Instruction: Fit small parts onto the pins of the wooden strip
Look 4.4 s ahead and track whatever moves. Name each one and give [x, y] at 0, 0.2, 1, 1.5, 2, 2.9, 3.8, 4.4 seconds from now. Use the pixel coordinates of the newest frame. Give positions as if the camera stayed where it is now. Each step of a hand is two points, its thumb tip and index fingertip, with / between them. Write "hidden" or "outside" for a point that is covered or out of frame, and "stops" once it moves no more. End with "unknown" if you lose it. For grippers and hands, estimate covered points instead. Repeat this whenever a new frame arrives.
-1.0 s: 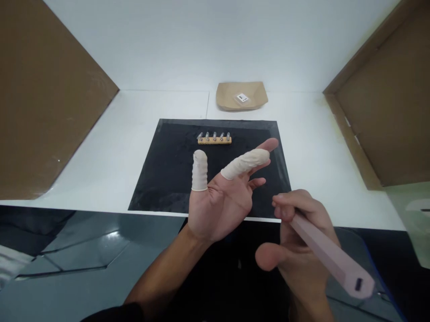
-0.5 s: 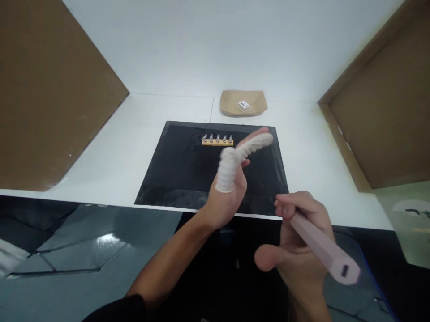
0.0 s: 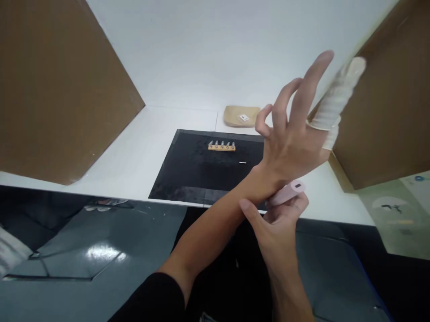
pink pen-shaped tool: [286, 193] [287, 194] [272, 179] [251, 157] [260, 143] [253, 148] stops
small metal stand with clear tip: [216, 144] [216, 144] [216, 144] [216, 144] [216, 144] [217, 145] [211, 153] [204, 150]
left hand: [318, 117]/[344, 78] [325, 112]/[360, 79] [236, 142]/[231, 120] [201, 157]/[202, 145] [213, 155]/[214, 144] [214, 148]/[215, 150] [209, 158]/[209, 158] [200, 155]/[201, 154]
right hand: [244, 199]/[284, 184] [247, 199]/[281, 185] [249, 189]/[267, 175] [250, 156]/[246, 153] [256, 145]/[255, 146] [249, 151]/[246, 151] stops

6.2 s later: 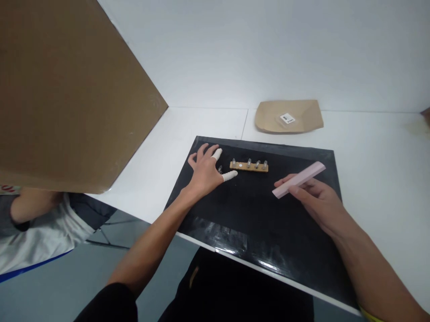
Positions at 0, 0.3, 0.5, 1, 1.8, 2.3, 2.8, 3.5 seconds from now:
pink pen-shaped tool: [299, 180] [301, 180] [310, 177] [295, 181] [279, 182] [206, 154] [220, 139] [307, 213]
left hand: [236, 174]/[227, 157] [236, 173]/[226, 153] [163, 176]/[193, 147] [75, 231]/[156, 177] [134, 273]/[189, 197] unknown
right hand: [289, 186]/[282, 182] [290, 186]/[284, 180] [297, 182]/[294, 178] [282, 187]/[281, 180] [252, 189]/[255, 180] [191, 164]/[197, 166] [225, 129]/[225, 127] [286, 215]/[293, 201]

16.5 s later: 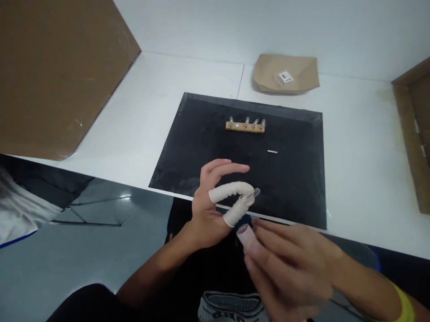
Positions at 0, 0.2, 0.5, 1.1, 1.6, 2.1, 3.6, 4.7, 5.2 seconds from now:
pink pen-shaped tool: hidden [251, 240] [260, 224] [259, 210] [252, 212] [250, 212] [251, 216] stops
small metal stand with clear tip: [255, 194] [258, 188] [248, 148] [241, 121] [242, 123] [240, 121] stops
left hand: [249, 194]/[251, 191] [254, 191]/[256, 189] [243, 150]/[244, 150] [237, 125]/[239, 125] [238, 125]/[239, 124] [238, 125]/[237, 125] [229, 131]/[233, 118] [234, 130]/[239, 119] [230, 132]/[232, 123]

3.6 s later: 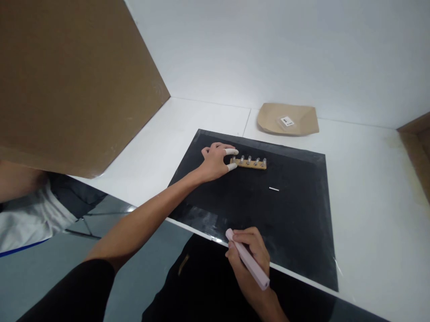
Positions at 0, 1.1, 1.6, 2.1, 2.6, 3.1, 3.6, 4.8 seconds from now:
pink pen-shaped tool: [248, 259] [246, 260] [246, 260] [246, 262] [299, 250] [305, 168] [290, 164] [345, 196]
left hand: [234, 165]/[238, 153] [239, 164]/[244, 155] [235, 166]/[237, 158] [233, 167]/[240, 152] [228, 183]/[227, 141] [229, 145]/[223, 126] [229, 140]/[227, 130] [207, 140]/[208, 127]
right hand: [235, 242]/[232, 242] [234, 243]/[231, 242] [234, 243]/[230, 241] [234, 244]/[231, 242] [273, 229]/[275, 229] [283, 160]/[293, 160] [272, 155]/[280, 157] [318, 176]/[328, 178]

